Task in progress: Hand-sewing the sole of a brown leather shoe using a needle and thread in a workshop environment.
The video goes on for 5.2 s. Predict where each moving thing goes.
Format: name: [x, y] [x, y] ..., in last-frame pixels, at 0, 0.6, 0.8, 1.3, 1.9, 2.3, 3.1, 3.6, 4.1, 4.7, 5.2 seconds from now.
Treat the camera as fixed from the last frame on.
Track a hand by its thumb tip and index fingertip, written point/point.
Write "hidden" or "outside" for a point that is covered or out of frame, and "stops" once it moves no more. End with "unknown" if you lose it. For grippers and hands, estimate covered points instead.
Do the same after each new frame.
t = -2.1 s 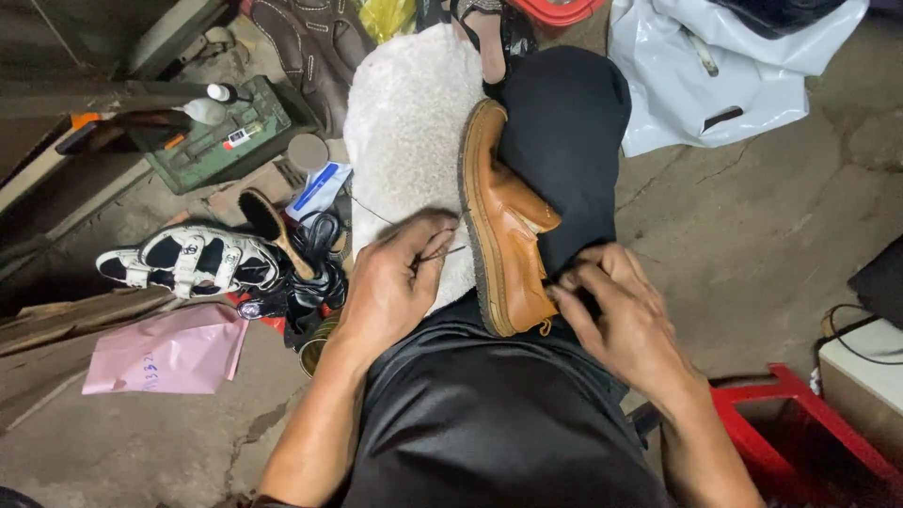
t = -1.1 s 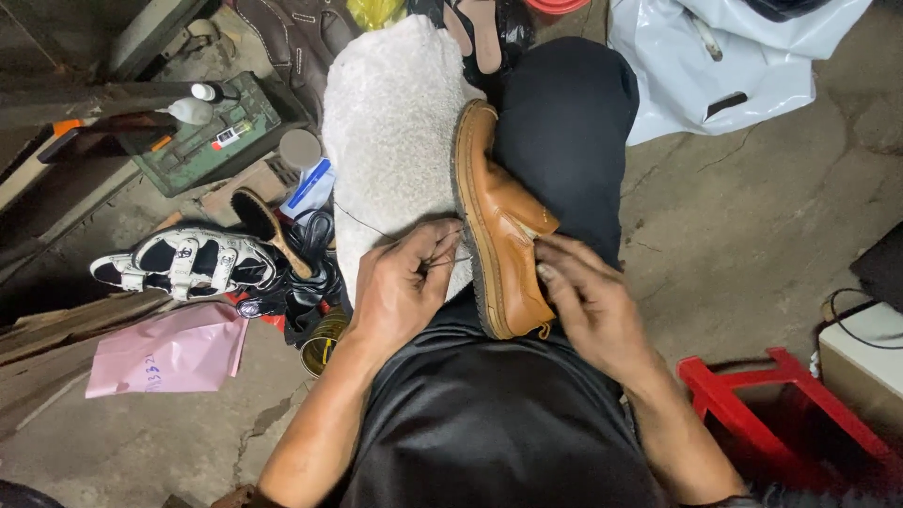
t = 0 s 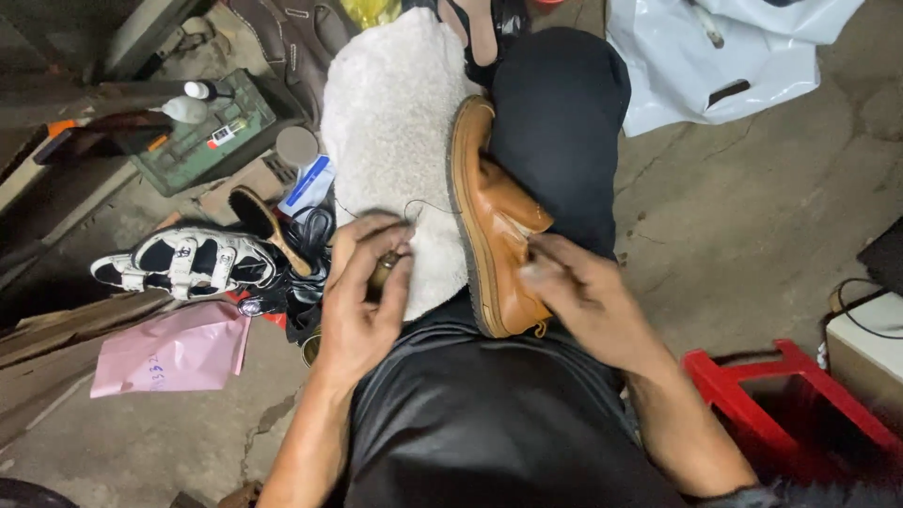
tan leather shoe: [495, 222] [491, 214] [490, 213] [489, 210] [484, 198] [483, 220] [483, 220] [481, 211] [485, 212] [488, 219] [496, 223]
sewing awl: [387, 264] [425, 244] [426, 243] [427, 239] [432, 225] [415, 233] [426, 237] [429, 213] [436, 217] [382, 237] [382, 246]
dark sewing thread: [408, 209] [406, 211] [406, 211] [406, 211] [406, 211] [405, 202] [413, 207] [424, 187] [426, 187] [415, 223] [414, 233]
left hand: [406, 255]/[410, 229] [421, 271]/[444, 249] [420, 270]/[443, 249] [400, 279]/[436, 235] [430, 265]/[452, 233] [419, 245]/[416, 248] [429, 251]/[428, 251] [423, 217]/[429, 232] [449, 222]/[427, 230] [437, 241]/[376, 227] [437, 272]/[379, 236]
right hand: [537, 271]/[516, 256] [484, 254]/[485, 257] [478, 250]/[480, 255] [478, 253]/[514, 277] [475, 239]/[490, 266] [614, 255]/[605, 265] [566, 311]/[550, 318] [509, 243]/[504, 245] [495, 241]/[470, 202] [522, 255]/[503, 232] [646, 302]/[627, 289]

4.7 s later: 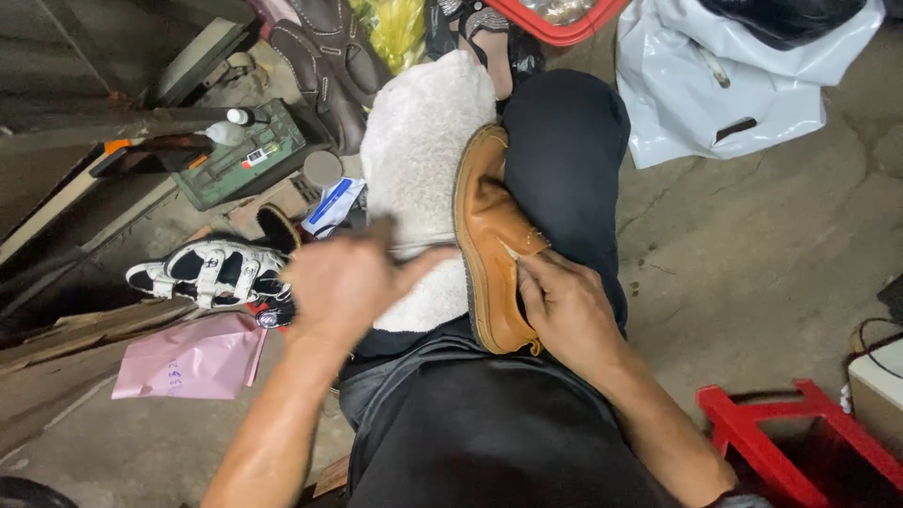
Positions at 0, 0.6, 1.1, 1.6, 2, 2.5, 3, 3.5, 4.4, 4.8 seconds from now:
sewing awl: [395, 253] [394, 262] [386, 261] [413, 312] [385, 317] [377, 314] hidden hidden hidden [278, 290]
dark sewing thread: [426, 241] [425, 251] [425, 244] [408, 249] [415, 254] [421, 254] [417, 251] [416, 254] [416, 254] [426, 236]
left hand: [445, 258]/[389, 244] [444, 287]/[392, 253] [414, 250]/[427, 237] [442, 298]/[420, 329] [405, 305]/[385, 334] [397, 308]/[380, 337] [440, 336]/[429, 332] [474, 375]/[480, 347] [344, 302]/[352, 301] [303, 259]/[304, 260]
right hand: [527, 275]/[509, 253] [648, 325]/[630, 313] [510, 302]/[524, 276] [482, 282]/[493, 261] [491, 293]/[505, 287] [513, 302]/[524, 300] [522, 299]/[535, 296] [534, 284]/[532, 295] [535, 281]/[521, 268] [565, 287]/[563, 259]

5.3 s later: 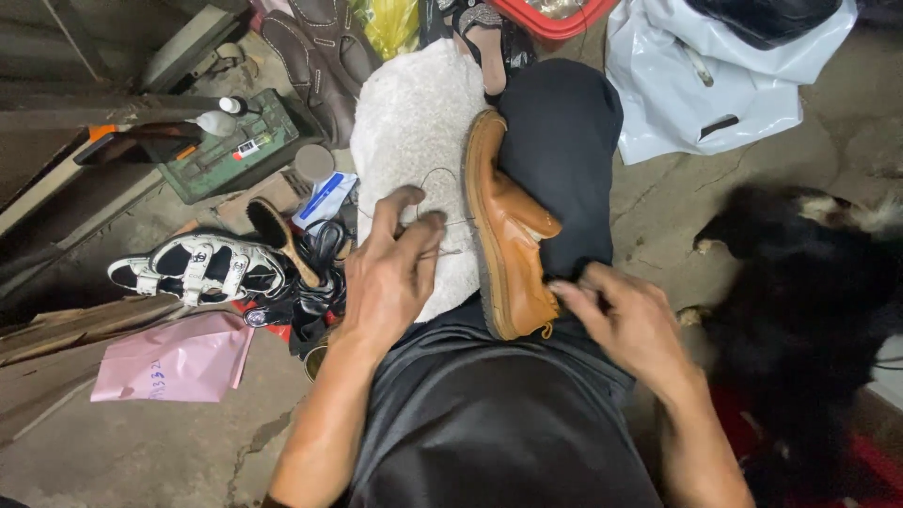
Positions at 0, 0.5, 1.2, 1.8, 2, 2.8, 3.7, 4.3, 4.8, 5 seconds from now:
sewing awl: [426, 255] [423, 269] [417, 266] [428, 278] [432, 279] [417, 276] [450, 261] [446, 256] [455, 248] [440, 252]
dark sewing thread: [436, 206] [397, 228] [392, 228] [396, 230] [401, 231] [408, 222] [433, 230] stops
left hand: [440, 235]/[447, 229] [450, 251]/[455, 249] [446, 244]/[465, 233] [459, 260]/[473, 241] [457, 262]/[473, 242] [445, 258]/[453, 230] [444, 292]/[467, 271] [429, 287]/[451, 286] [458, 268]/[457, 274] [441, 263]/[445, 265]
right hand: [564, 290]/[588, 309] [666, 264]/[680, 249] [543, 274]/[566, 309] [590, 258]/[559, 256] [552, 276]/[528, 251] [556, 277]/[536, 256] [497, 270]/[506, 277] [493, 271]/[501, 290] [493, 263]/[499, 271] [511, 276]/[522, 287]

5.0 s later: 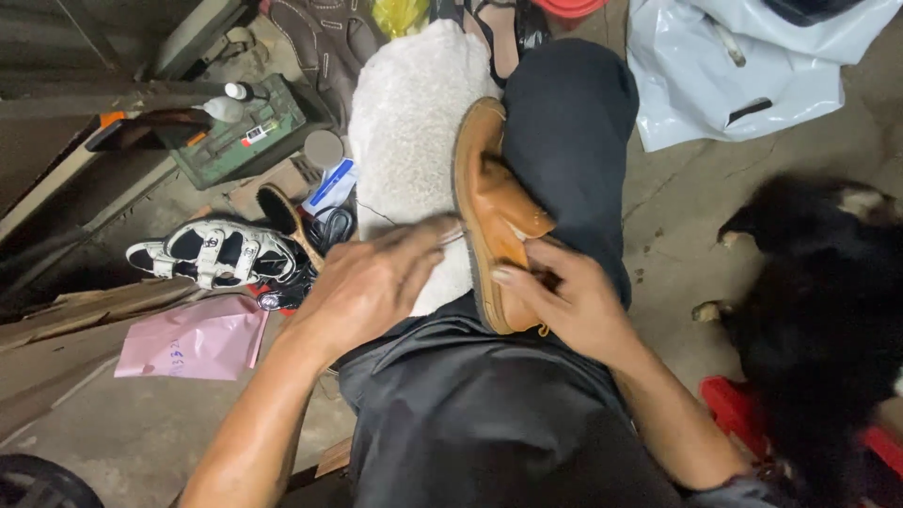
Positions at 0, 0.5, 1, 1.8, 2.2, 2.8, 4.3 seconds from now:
sewing awl: [433, 244] [421, 240] [438, 241] [430, 215] [443, 221] [447, 218] [432, 228]
dark sewing thread: [392, 222] [443, 229] [385, 236] [392, 269] [440, 223] [446, 214] [456, 228]
left hand: [434, 256]/[440, 257] [420, 247]/[420, 242] [430, 261]/[439, 237] [427, 225]/[424, 233] [444, 224]/[441, 235] [449, 224]/[440, 235] [437, 219]/[461, 204]
right hand: [509, 269]/[520, 281] [566, 274]/[570, 244] [547, 286]/[531, 258] [619, 336]/[601, 338] [523, 238]/[504, 229] [527, 250]/[526, 252] [515, 281]/[531, 245]

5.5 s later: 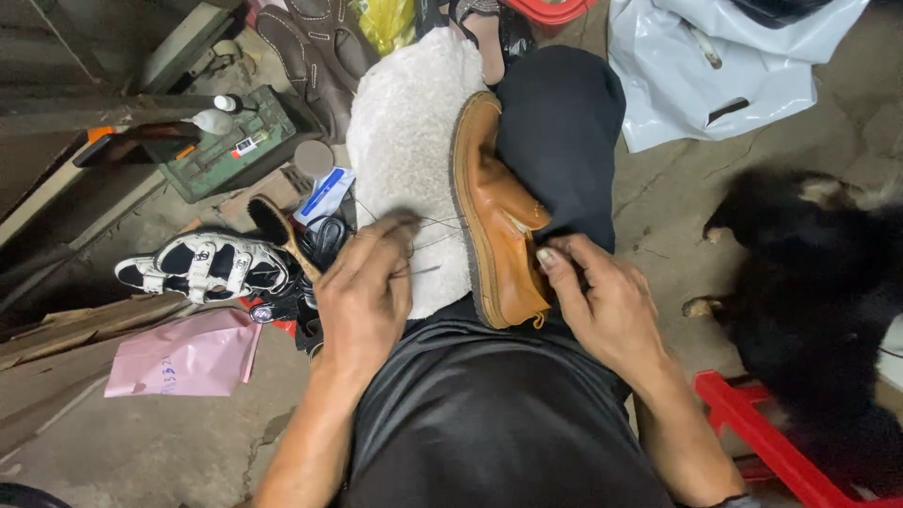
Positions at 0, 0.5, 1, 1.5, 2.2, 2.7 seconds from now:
sewing awl: [406, 275] [408, 288] [405, 294] [271, 325] [429, 273] [430, 274]
dark sewing thread: [435, 226] [409, 233] [457, 246] [410, 249] [392, 242] [394, 242]
left hand: [402, 246]/[420, 255] [430, 271]/[417, 274] [446, 275]/[446, 273] [308, 303]/[314, 293] [454, 252]/[463, 237] [458, 252]/[465, 236]
right hand: [546, 252]/[549, 266] [535, 257]/[550, 271] [539, 254]/[555, 272] [598, 286]/[603, 300] [564, 254]/[544, 236] [548, 275]/[531, 277]

